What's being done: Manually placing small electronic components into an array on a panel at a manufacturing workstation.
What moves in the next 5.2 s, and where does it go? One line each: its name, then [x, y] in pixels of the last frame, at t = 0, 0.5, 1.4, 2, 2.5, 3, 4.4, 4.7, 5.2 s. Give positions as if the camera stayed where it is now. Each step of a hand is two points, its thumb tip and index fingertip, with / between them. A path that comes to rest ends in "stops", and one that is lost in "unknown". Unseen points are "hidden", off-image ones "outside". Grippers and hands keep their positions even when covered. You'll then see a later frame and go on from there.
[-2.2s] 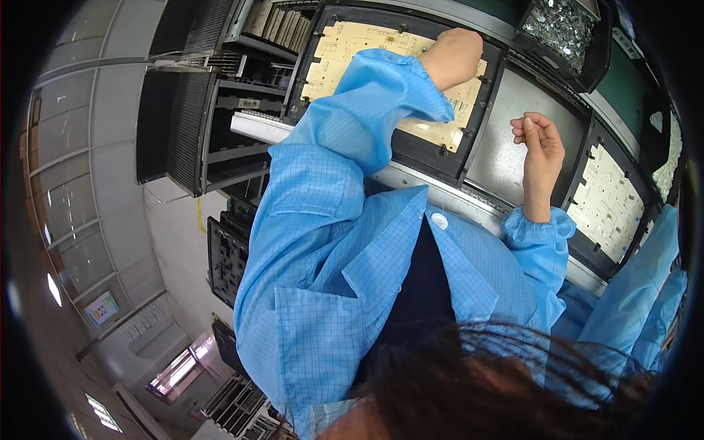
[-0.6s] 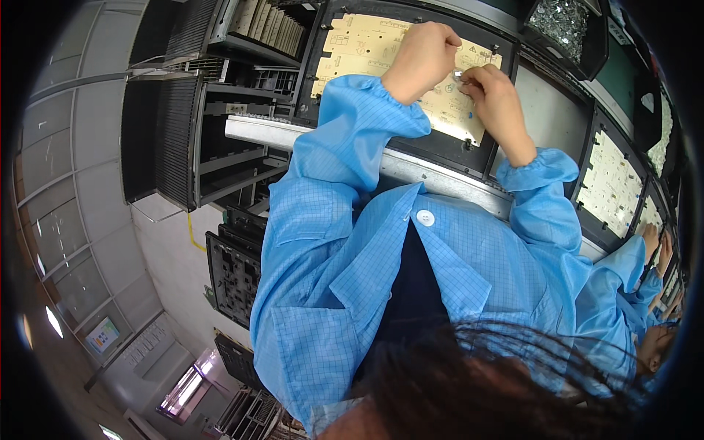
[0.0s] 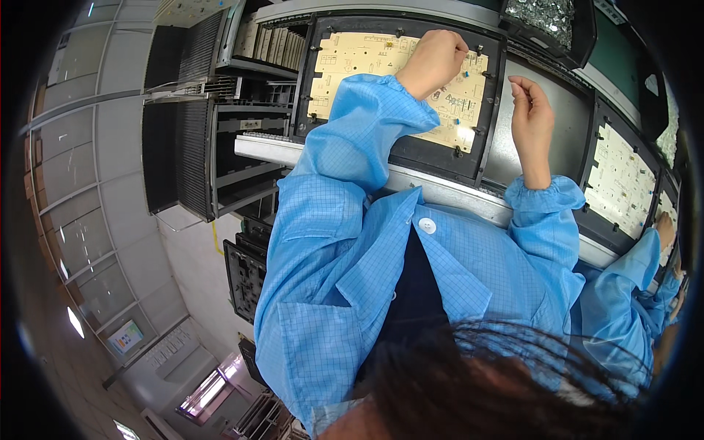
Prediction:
left hand: [463, 53]/[462, 49] [461, 63]/[459, 58] [418, 86]/[426, 81] [410, 97]/[413, 92] [462, 102]/[464, 97] [465, 108]/[468, 104] [416, 89]/[421, 86] [440, 97]/[441, 91] [464, 103]/[466, 97]
right hand: [516, 84]/[512, 77] [514, 79]/[513, 74] [494, 56]/[502, 49] [454, 82]/[459, 78] [524, 82]/[525, 77] [528, 91]/[526, 82] [486, 92]/[485, 90] [470, 81]/[469, 73] [532, 100]/[528, 91]

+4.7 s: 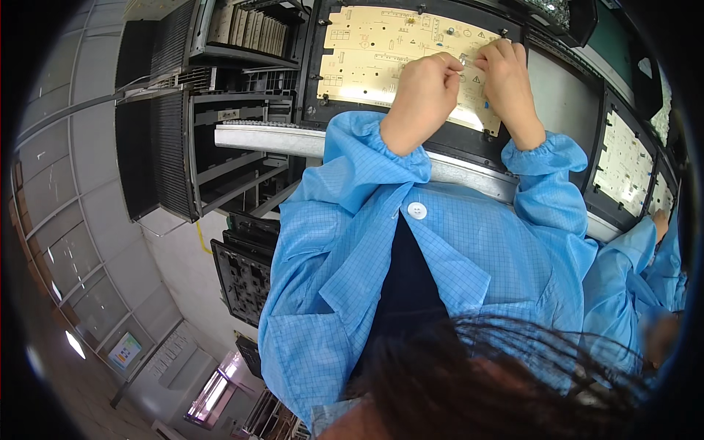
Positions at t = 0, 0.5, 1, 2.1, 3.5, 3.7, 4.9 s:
black carrier with yellow circuit board: [411, 65] [411, 65] [411, 65] [411, 65] [504, 91] [503, 81] [536, 101]
black carrier tray with cutouts: [241, 284] [241, 284] [241, 284] [241, 284] [241, 284] [241, 284] [258, 287]
left hand: [456, 75]/[457, 69] [478, 82]/[479, 76] [477, 87]/[481, 83] [459, 69]/[463, 62] [438, 79]/[439, 68] [439, 75]/[437, 59] [253, 336]/[263, 326]
right hand: [484, 60]/[483, 52] [547, 83]/[543, 74] [537, 81]/[534, 74] [506, 87]/[507, 79] [590, 150]/[595, 149] [565, 83]/[579, 79] [259, 265]/[255, 255]

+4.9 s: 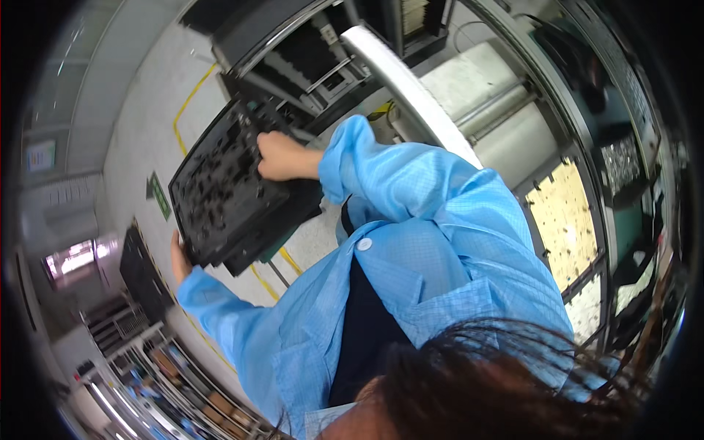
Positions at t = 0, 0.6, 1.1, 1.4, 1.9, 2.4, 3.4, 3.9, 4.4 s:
black carrier tray with cutouts: [228, 185] [462, 79] [483, 92] [476, 91] [481, 109] stops
white circuit board: hidden hidden hidden hidden outside outside [629, 100] [552, 101] [527, 99]
left hand: [176, 229]/[191, 227] [379, 16]/[367, 24] [423, 25]/[410, 33] [418, 30]/[410, 34] outside outside [619, 65]/[638, 79] [518, 9]/[526, 7] [496, 22]/[505, 22]
right hand: [265, 163]/[267, 152] [503, 158]/[521, 143] [519, 164]/[543, 152] [541, 178]/[560, 159] [563, 202]/[569, 188] [558, 224]/[564, 213] [586, 74]/[594, 61] [575, 144]/[582, 131] [558, 137]/[567, 124]

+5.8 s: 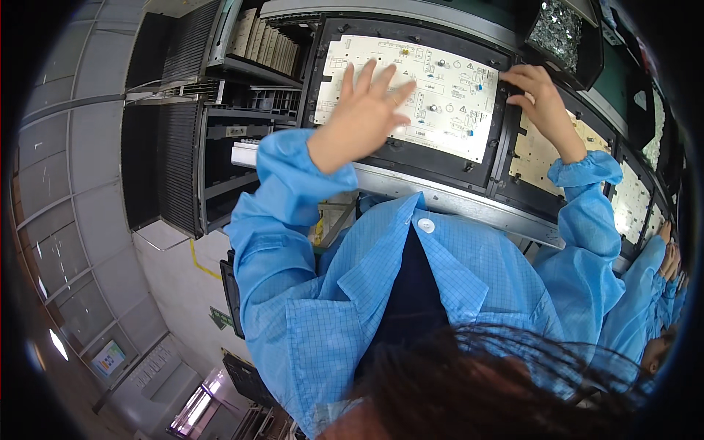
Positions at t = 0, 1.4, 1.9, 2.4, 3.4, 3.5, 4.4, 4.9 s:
white circuit board: [405, 96] [430, 104] stops
left hand: [400, 112]/[413, 82] [388, 137]/[391, 135] [342, 117]/[349, 106] [317, 118]/[321, 112] [336, 52]/[337, 48] [339, 51]/[339, 46] [345, 48]/[351, 35] [200, 267]/[372, 200]
right hand: [518, 96]/[507, 77] [493, 149]/[500, 140] [479, 164]/[479, 149] [475, 145]/[482, 141] [443, 149]/[442, 136] [443, 148]/[440, 135] [431, 44]/[430, 34] [493, 21]/[489, 14]

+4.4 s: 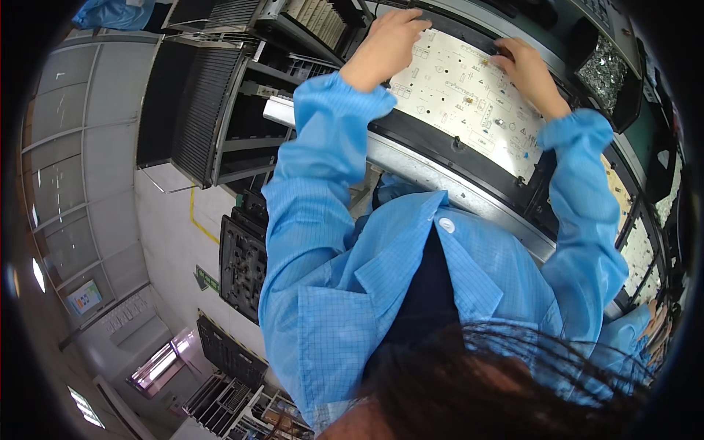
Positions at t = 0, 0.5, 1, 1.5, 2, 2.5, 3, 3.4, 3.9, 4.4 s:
black carrier tray with cutouts: [462, 104] [462, 104] [462, 104] [467, 108] [479, 112] [490, 115] stops
handful of small metal components: hidden hidden hidden [594, 63] [566, 112] [552, 128] [568, 142] [568, 163] [557, 169] [561, 169]
left hand: [423, 36]/[431, 25] [384, 206]/[628, 181] outside/[445, 404] [374, 88]/[370, 75] [379, 84]/[374, 66] [504, 121]/[509, 108] [525, 127]/[527, 123] [534, 106]/[535, 103] [551, 98]/[549, 95] [549, 99]/[546, 95]
right hand: [503, 58]/[503, 49] [566, 57]/[564, 49] [591, 79]/[599, 77] [595, 67]/[596, 63] [572, 115]/[567, 106] [559, 123]/[553, 122] [570, 147]/[564, 143] [566, 169]/[563, 163] [558, 173]/[553, 168] [564, 176]/[560, 171]

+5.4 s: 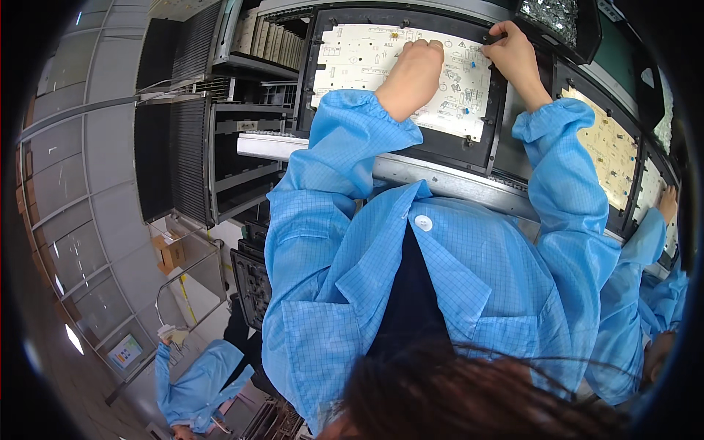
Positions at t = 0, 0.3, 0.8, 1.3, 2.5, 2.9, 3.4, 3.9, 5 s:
handful of small metal components: hidden hidden [469, 112] hidden hidden hidden [469, 98] [505, 96] [487, 97]
left hand: [426, 70]/[436, 62] [425, 60]/[434, 54] [449, 43]/[453, 42] [468, 48]/[467, 44] [453, 78]/[455, 73] [441, 76]/[443, 75] [445, 84]/[449, 80] [470, 96]/[473, 90] [460, 86]/[461, 79]
right hand: [486, 47]/[492, 33] [490, 46]/[495, 32] [477, 112]/[484, 106] [482, 107]/[488, 107] [495, 51]/[505, 39] [500, 52]/[503, 41] [476, 100]/[479, 93] [507, 96]/[510, 95] [491, 95]/[497, 90]

